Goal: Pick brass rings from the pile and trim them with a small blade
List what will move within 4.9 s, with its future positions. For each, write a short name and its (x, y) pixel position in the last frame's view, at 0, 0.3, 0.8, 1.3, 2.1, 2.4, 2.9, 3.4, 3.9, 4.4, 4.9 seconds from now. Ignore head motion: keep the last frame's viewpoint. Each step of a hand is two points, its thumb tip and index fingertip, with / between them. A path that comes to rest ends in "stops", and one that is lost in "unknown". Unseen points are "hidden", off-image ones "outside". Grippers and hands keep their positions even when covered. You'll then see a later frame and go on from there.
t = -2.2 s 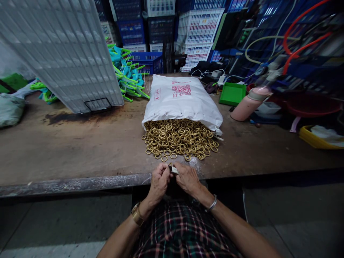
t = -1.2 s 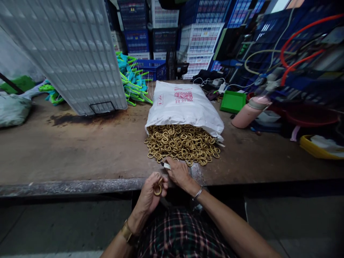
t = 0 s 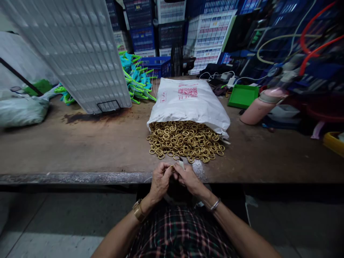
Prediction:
small blade with white handle: (181, 164) (184, 165) (185, 167) (181, 174) (178, 159) (177, 157) (182, 167) (181, 167) (180, 165) (176, 173) (179, 165)
left hand: (173, 166)/(174, 170) (176, 168)/(176, 171) (176, 171)/(177, 178) (174, 170)/(174, 176) (169, 170)/(172, 177) (167, 171)/(169, 171) (171, 167)/(171, 169) (172, 169)/(174, 174) (171, 169)/(172, 175) (169, 169)/(170, 175) (168, 172)/(168, 179)
right hand: (174, 163)/(175, 175) (176, 164)/(178, 173) (177, 168)/(178, 174) (180, 174)/(177, 176) (179, 161)/(179, 157) (178, 159)/(179, 156) (176, 165)/(177, 165) (174, 165)/(177, 172) (174, 165)/(175, 171) (177, 175)/(172, 176) (183, 169)/(180, 167)

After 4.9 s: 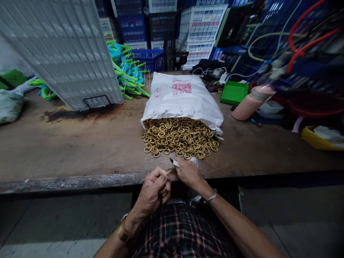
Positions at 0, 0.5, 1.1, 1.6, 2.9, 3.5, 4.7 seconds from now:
small blade with white handle: (175, 163) (180, 155) (183, 161) (183, 163) (175, 171) (176, 154) (185, 161)
handful of brass rings: (163, 190) (158, 184) hidden hidden hidden (160, 182) hidden
left hand: (166, 173)/(166, 179) (161, 171)/(163, 170) (173, 170)/(174, 166) (176, 168)/(176, 172) (172, 170)/(169, 177) (164, 169)/(165, 169) (175, 173)/(179, 167)
right hand: (179, 167)/(176, 165) (181, 156)/(181, 154) (175, 165)/(176, 168) (176, 164)/(178, 171) (179, 174)/(172, 172) (178, 156)/(176, 152) (177, 168)/(179, 171)

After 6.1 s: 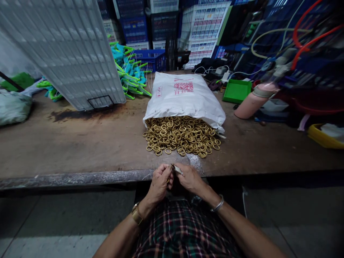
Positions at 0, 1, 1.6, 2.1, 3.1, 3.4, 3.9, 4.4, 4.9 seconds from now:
small blade with white handle: (178, 170) (175, 159) (169, 154) (180, 159) (175, 166) (171, 167) (179, 154) (174, 150) (176, 148)
handful of brass rings: hidden (167, 188) (159, 180) hidden hidden hidden (162, 181) stops
brass ring: (168, 151) (168, 151) (169, 158) (170, 164) (169, 164) (167, 165) (168, 169) hidden hidden
left hand: (171, 166)/(172, 172) (170, 171)/(171, 180) (161, 166)/(163, 170) (169, 161)/(170, 163) (166, 162)/(167, 168) (167, 163)/(167, 168) (166, 166)/(167, 172) (165, 169)/(166, 168) (166, 169)/(165, 171)
right hand: (177, 171)/(175, 173) (179, 162)/(176, 159) (174, 156)/(171, 154) (172, 162)/(174, 165) (174, 166)/(172, 169) (173, 170)/(168, 167) (181, 156)/(179, 154) (179, 153)/(176, 145) (180, 150)/(178, 147)

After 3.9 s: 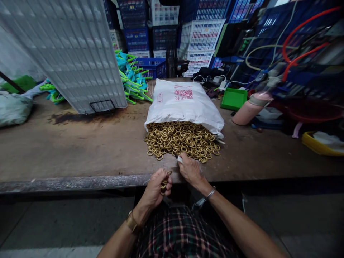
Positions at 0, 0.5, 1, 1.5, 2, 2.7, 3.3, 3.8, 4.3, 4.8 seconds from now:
small blade with white handle: (180, 159) (175, 155) (177, 153) (188, 150) (188, 155) (183, 161) (176, 172) (171, 174) (167, 158) (167, 159)
handful of brass rings: (163, 186) (162, 186) (162, 186) (166, 177) (171, 169) hidden hidden hidden (159, 189) (158, 184)
brass ring: hidden hidden hidden (184, 147) (180, 163) (175, 167) (171, 170) (167, 172) hidden hidden
brass ring: hidden hidden hidden hidden hidden (168, 156) (168, 156) (168, 156) (170, 160) (171, 165)
left hand: (168, 171)/(168, 176) (167, 174)/(168, 172) (167, 174)/(167, 176) (173, 164)/(174, 167) (180, 167)/(181, 163) (175, 166)/(175, 171) (172, 168)/(171, 172) (168, 173)/(168, 180) (163, 173)/(165, 179) (164, 172)/(165, 171)
right hand: (181, 161)/(179, 158) (180, 158)/(176, 150) (181, 155)/(179, 152) (184, 149)/(182, 150) (179, 158)/(178, 159) (175, 161)/(176, 168) (179, 175)/(173, 173) (176, 176)/(172, 173) (168, 160)/(169, 156) (169, 160)/(170, 156)

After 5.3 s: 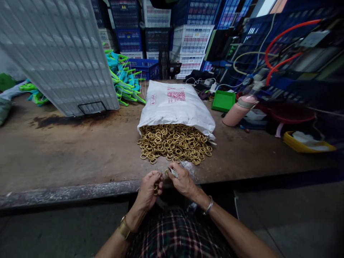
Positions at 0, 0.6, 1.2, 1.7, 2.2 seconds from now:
handful of brass rings: (156, 188) (164, 191) hidden hidden (161, 183)
left hand: (161, 173)/(161, 177) (171, 174)/(170, 179) (171, 173)/(170, 176) (168, 170)/(167, 176) (165, 169)/(164, 174)

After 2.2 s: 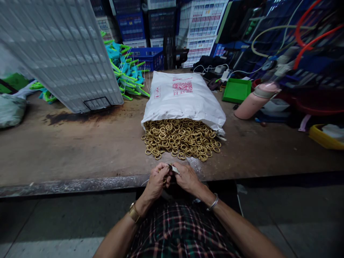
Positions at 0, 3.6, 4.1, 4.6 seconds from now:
small blade with white handle: (175, 169) (175, 161) (175, 161) (180, 158)
right hand: (177, 172)/(171, 171) (181, 165)/(179, 160) (181, 165)/(178, 160) (184, 162)/(180, 158)

